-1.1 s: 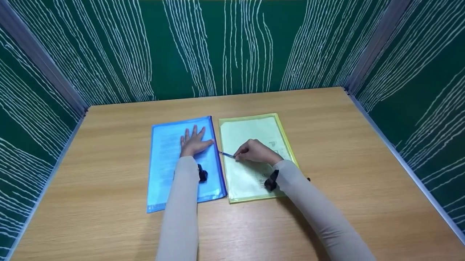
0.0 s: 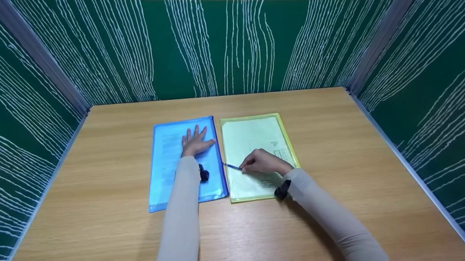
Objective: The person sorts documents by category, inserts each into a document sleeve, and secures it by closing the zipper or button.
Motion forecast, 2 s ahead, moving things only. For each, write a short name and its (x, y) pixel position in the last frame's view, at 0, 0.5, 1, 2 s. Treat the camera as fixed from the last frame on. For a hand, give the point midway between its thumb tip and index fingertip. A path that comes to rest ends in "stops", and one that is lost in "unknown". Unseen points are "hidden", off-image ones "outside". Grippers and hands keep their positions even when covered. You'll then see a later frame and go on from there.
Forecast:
left hand: (220, 132) (220, 132) (218, 130) (211, 128)
right hand: (251, 169) (251, 171) (254, 173) (259, 187)

